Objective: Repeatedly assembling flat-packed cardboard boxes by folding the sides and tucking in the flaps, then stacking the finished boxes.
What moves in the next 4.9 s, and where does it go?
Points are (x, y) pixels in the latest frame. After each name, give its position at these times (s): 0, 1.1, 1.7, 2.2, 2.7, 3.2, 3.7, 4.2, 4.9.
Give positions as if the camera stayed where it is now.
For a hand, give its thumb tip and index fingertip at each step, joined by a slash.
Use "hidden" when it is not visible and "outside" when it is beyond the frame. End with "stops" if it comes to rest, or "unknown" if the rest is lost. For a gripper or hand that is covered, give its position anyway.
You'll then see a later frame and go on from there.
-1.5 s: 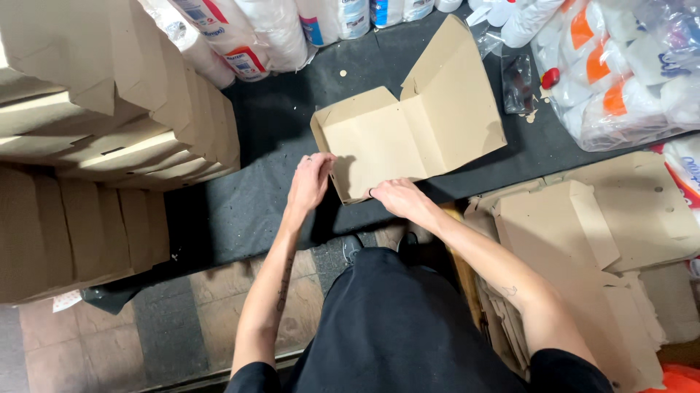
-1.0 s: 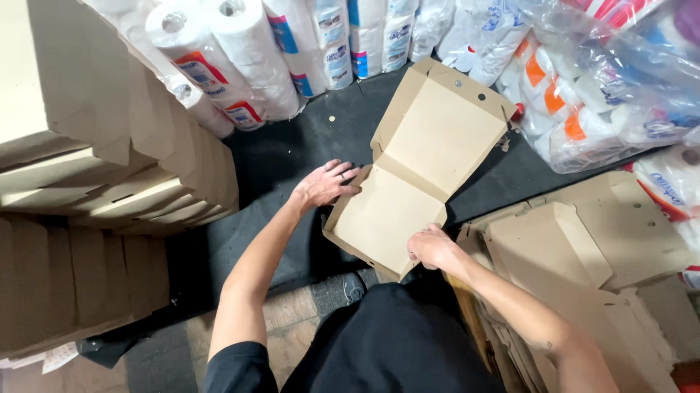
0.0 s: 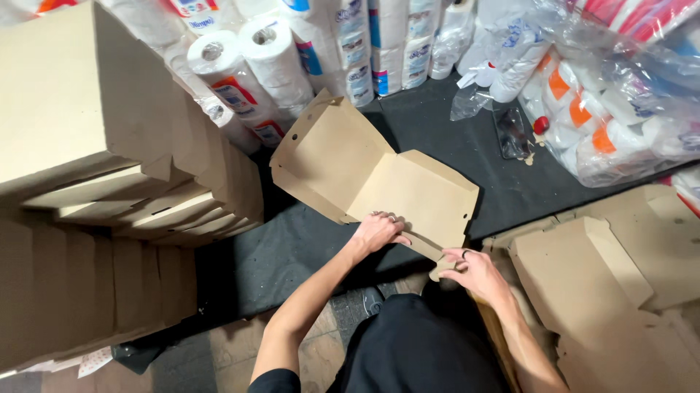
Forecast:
brown cardboard box: (374, 183) (371, 186) (393, 190) (391, 189) (387, 187) (384, 176) (374, 182) (376, 176) (377, 174)
left hand: (410, 242)/(397, 230) (405, 254)/(406, 226) (371, 239)/(369, 238) (368, 227)/(365, 232) (368, 233)/(366, 232) (338, 255)/(344, 245) (387, 272)/(399, 254) (424, 251)/(422, 245) (377, 250)/(368, 254)
right hand: (442, 276)/(442, 254) (449, 240)/(449, 238) (401, 253)/(398, 235) (401, 242)/(403, 243) (384, 238)/(388, 237) (394, 233)/(400, 229) (414, 213)/(416, 188) (428, 254)/(427, 240) (439, 254)/(440, 253)

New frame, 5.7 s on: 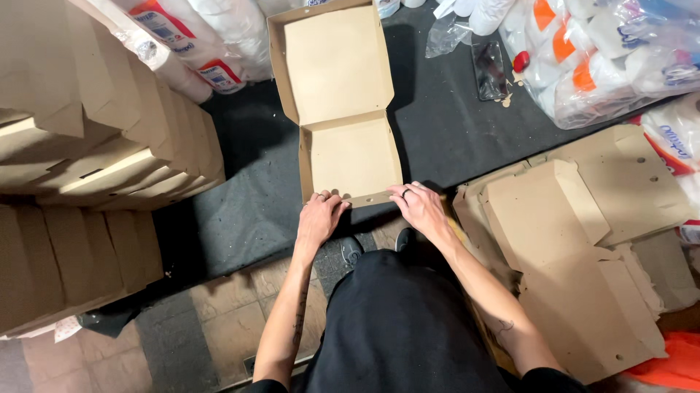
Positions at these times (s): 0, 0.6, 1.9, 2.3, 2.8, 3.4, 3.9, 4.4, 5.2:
brown cardboard box: (341, 115) (340, 121) (342, 119) (343, 120) (343, 120) (340, 119) (350, 148) (349, 165) (350, 165)
left hand: (347, 204)/(341, 208) (310, 226)/(313, 226) (314, 208)/(314, 207) (315, 209)/(315, 207) (326, 209)/(323, 207) (312, 220)/(322, 215) (313, 220)/(319, 207) (308, 202)/(312, 212) (317, 203)/(313, 209)
right hand: (391, 199)/(389, 190) (388, 197)/(389, 193) (335, 215)/(337, 204) (343, 210)/(339, 204) (342, 211)/(334, 201) (369, 104)/(390, 86) (411, 137)/(400, 137) (395, 180)/(406, 177) (383, 183)/(399, 177)

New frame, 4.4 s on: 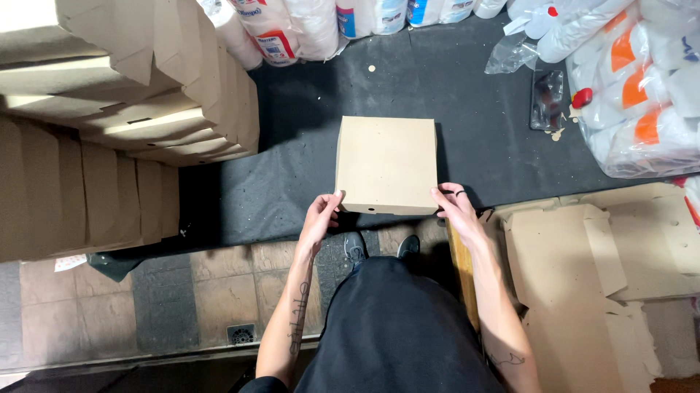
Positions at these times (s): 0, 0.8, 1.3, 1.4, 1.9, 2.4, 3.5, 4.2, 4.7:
brown cardboard box: (387, 164) (390, 164) (387, 164) (386, 165) outside outside hidden hidden hidden
brown cardboard box: (574, 300) (574, 300) (574, 300) (574, 300) hidden hidden (600, 324) (612, 317) (699, 322)
left hand: (339, 192)/(339, 202) (351, 196)/(342, 200) (350, 199)/(338, 195) (337, 203)/(330, 188) (307, 230)/(309, 229) (315, 242)/(318, 244) (448, 279)/(448, 275) (430, 271)/(430, 265) (435, 269)/(434, 263)
right hand: (432, 190)/(441, 188) (423, 191)/(437, 188) (425, 197)/(433, 195) (421, 206)/(428, 195) (294, 43)/outside (244, 222)/(238, 211) (528, 302)/(536, 295) (574, 319)/(570, 315) (652, 386)/(655, 386)

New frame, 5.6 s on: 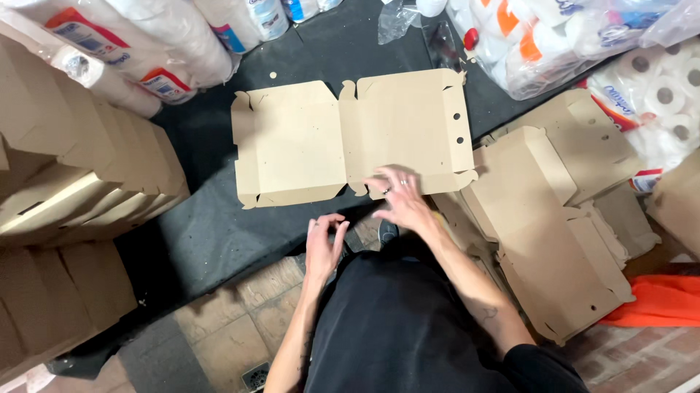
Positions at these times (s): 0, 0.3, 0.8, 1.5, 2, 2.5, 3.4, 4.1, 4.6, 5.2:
brown cardboard box: (350, 136) (348, 137) (354, 134) (357, 117) (357, 116) (360, 115) (378, 129) (326, 124) (308, 122) (308, 122)
left hand: (346, 224)/(343, 219) (354, 192)/(353, 190) (364, 176)/(358, 181) (324, 222)/(310, 200) (293, 207)/(295, 204) (314, 190)/(308, 185) (283, 150)/(303, 135) (351, 193)/(339, 177) (358, 168)/(348, 169) (362, 172)/(352, 173)
right hand: (374, 216)/(366, 182) (401, 178)/(399, 168) (388, 178)/(390, 170) (377, 158)/(375, 160) (326, 182)/(338, 183) (326, 181)/(337, 184) (389, 213)/(385, 220) (371, 228)/(373, 200) (413, 189)/(408, 186) (396, 178)/(390, 159)

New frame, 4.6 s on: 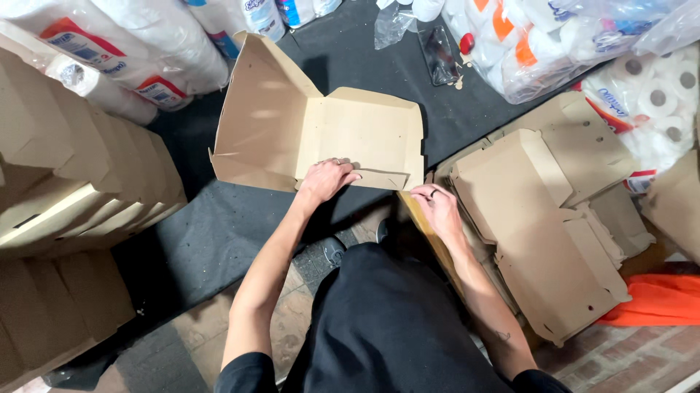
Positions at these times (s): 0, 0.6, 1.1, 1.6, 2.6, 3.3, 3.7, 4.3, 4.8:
brown cardboard box: (308, 131) (309, 131) (315, 131) (311, 133) (307, 130) (292, 116) stops
left hand: (358, 176)/(349, 177) (363, 180)/(353, 181) (342, 198)/(340, 176) (300, 188)/(299, 190) (308, 198)/(308, 192) (346, 208)/(347, 200) (326, 196)/(324, 190) (267, 217)/(266, 216) (282, 208)/(280, 208)
right hand: (414, 197)/(410, 194) (397, 186)/(391, 167) (426, 167)/(419, 160) (330, 186)/(333, 188) (323, 187)/(307, 169) (354, 180)/(347, 174) (358, 190)/(354, 183) (345, 194)/(336, 185) (344, 194)/(337, 187)

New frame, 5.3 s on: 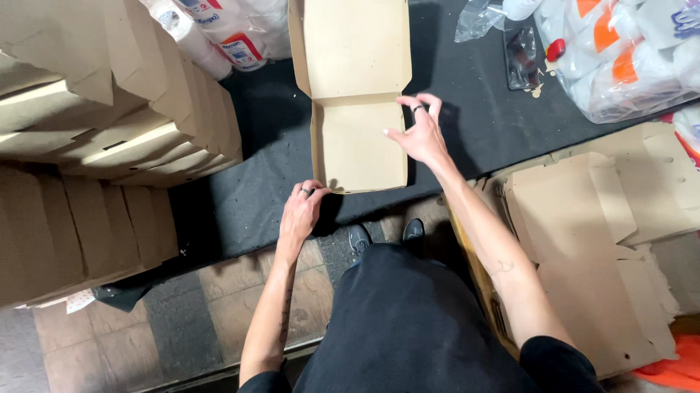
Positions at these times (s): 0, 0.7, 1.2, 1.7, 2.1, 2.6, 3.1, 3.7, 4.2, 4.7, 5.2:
brown cardboard box: (357, 100) (353, 145) (355, 146) (332, 166) (281, 178) (214, 210) stops
brown cardboard box: (585, 257) (585, 257) (585, 257) (585, 257) (585, 257) (585, 257) (585, 257) (585, 257) outside outside (491, 122)
left hand: (319, 197)/(328, 194) (284, 175)/(313, 183) (317, 181)/(316, 195) (292, 215)/(284, 208) (253, 262)/(274, 245) (271, 244)/(219, 269) (286, 227)/(236, 243) (414, 203)/(410, 195) (419, 206)/(413, 201) (417, 204)/(410, 201) (389, 227)/(381, 228)
right hand: (387, 133)/(399, 101) (419, 130)/(411, 142) (389, 176)/(408, 168) (364, 202)/(376, 177) (322, 210)/(328, 184) (295, 254)/(288, 246) (399, 224)/(396, 214) (521, 243)/(534, 234) (540, 241)/(537, 230) (650, 309)/(654, 311) (399, 216)/(389, 209)

